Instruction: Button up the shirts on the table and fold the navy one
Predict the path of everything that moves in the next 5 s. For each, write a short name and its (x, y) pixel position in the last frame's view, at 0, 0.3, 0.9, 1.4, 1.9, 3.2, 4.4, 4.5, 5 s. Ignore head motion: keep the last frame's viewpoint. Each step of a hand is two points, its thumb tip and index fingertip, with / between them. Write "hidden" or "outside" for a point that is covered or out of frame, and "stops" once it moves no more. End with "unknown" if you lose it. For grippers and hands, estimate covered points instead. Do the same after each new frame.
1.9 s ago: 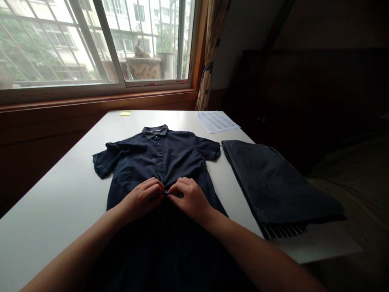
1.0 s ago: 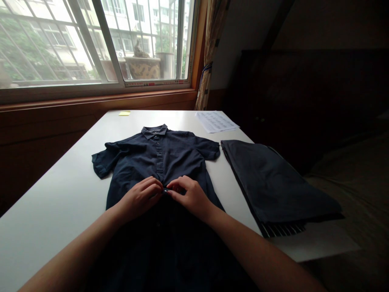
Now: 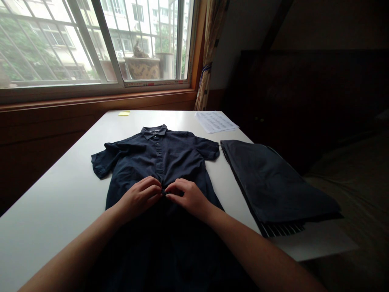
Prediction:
left hand: (160, 195)/(161, 195) (160, 195)/(164, 195) (159, 196)/(163, 197) (158, 194)/(161, 195) (159, 195)/(166, 193) (154, 190)/(160, 188) (148, 177)/(153, 175) (148, 177)/(152, 175) (152, 183)/(151, 184)
right hand: (167, 197)/(166, 194) (166, 198)/(167, 195) (167, 197)/(167, 194) (168, 193)/(169, 197) (171, 193)/(171, 195) (171, 187)/(172, 189) (175, 189)/(175, 191) (177, 186)/(177, 189) (178, 184)/(179, 188)

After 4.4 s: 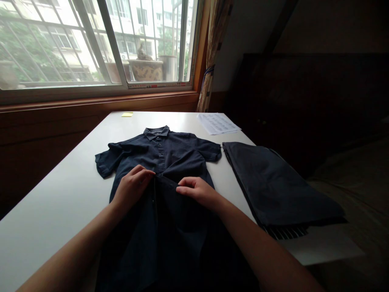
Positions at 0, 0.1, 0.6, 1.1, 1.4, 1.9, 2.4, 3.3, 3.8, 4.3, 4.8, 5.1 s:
left hand: (151, 177)/(155, 176) (150, 177)/(155, 175) (154, 183)/(154, 184) (154, 200)/(157, 204) (154, 203)/(159, 204) (158, 206)/(162, 206) (161, 204)/(163, 206) (158, 204)/(160, 203) (162, 200)/(171, 183) (162, 202)/(170, 189) stops
right hand: (177, 190)/(177, 192) (179, 187)/(179, 190) (180, 184)/(181, 189) (183, 181)/(183, 185) (183, 181)/(184, 185) (185, 175)/(186, 183) (188, 174)/(186, 179) (180, 185)/(182, 194) (177, 189)/(177, 196) (175, 193)/(175, 200) (174, 190)/(176, 197) (174, 196)/(174, 199)

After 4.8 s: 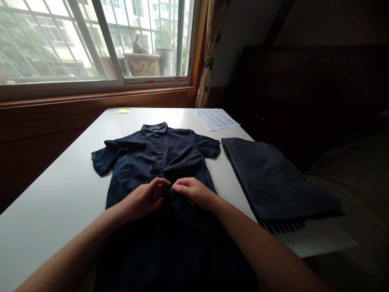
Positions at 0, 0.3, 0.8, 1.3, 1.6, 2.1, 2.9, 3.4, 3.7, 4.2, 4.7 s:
left hand: (162, 199)/(169, 185) (162, 200)/(171, 186) (163, 201)/(170, 191) (160, 200)/(164, 195) (156, 198)/(160, 199) (160, 196)/(169, 190) (158, 196)/(163, 193) (165, 195)/(164, 185) (166, 193)/(161, 185) stops
right hand: (173, 187)/(174, 194) (173, 193)/(173, 195) (171, 197)/(172, 196) (171, 193)/(175, 193) (175, 190)/(178, 189) (172, 193)/(174, 191) (170, 200)/(168, 194) (172, 190)/(170, 189) stops

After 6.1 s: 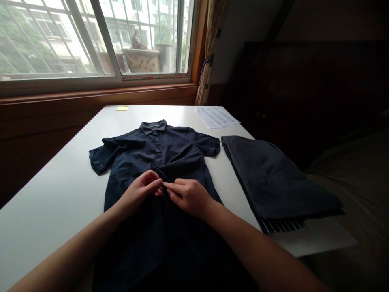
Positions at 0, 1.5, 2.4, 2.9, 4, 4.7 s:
left hand: (163, 181)/(160, 183) (163, 185)/(157, 187) (164, 188)/(164, 179) (163, 189)/(164, 179) (160, 192)/(166, 179) (163, 189)/(166, 178)
right hand: (169, 192)/(163, 185) (169, 188)/(165, 184) (168, 191)/(167, 188) (168, 191)/(167, 187) (168, 192)/(169, 191) (168, 191)/(170, 191)

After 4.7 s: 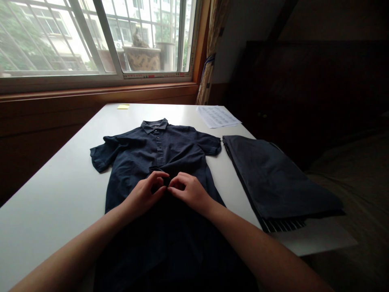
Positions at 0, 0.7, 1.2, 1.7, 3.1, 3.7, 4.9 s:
left hand: (164, 188)/(168, 177) (163, 188)/(168, 177) (164, 188)/(167, 177) (165, 187)/(168, 176) (165, 187)/(167, 176) (165, 186)/(166, 175) (158, 182)/(164, 170)
right hand: (170, 190)/(171, 190) (168, 190)/(171, 190) (169, 188)/(171, 188) (170, 187)/(171, 187) (171, 187)/(170, 187) (170, 188)/(169, 188) (172, 201)/(166, 197)

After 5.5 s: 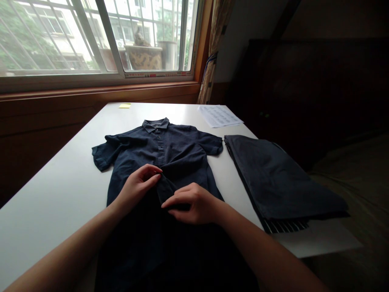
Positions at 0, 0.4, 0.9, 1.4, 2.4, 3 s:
navy short-sleeved button-up shirt: (164, 180) (163, 180) (164, 180) (162, 181) (160, 166) (161, 162)
left hand: (161, 176)/(162, 173) (158, 173)/(160, 170) (145, 168)/(147, 162) (133, 165)/(131, 161) (136, 145)/(131, 140) (137, 144)/(136, 138)
right hand: (172, 214)/(163, 211) (178, 206)/(166, 209) (196, 170)/(196, 166) (195, 171)/(195, 160) (186, 146)/(190, 138) (189, 147)/(191, 137)

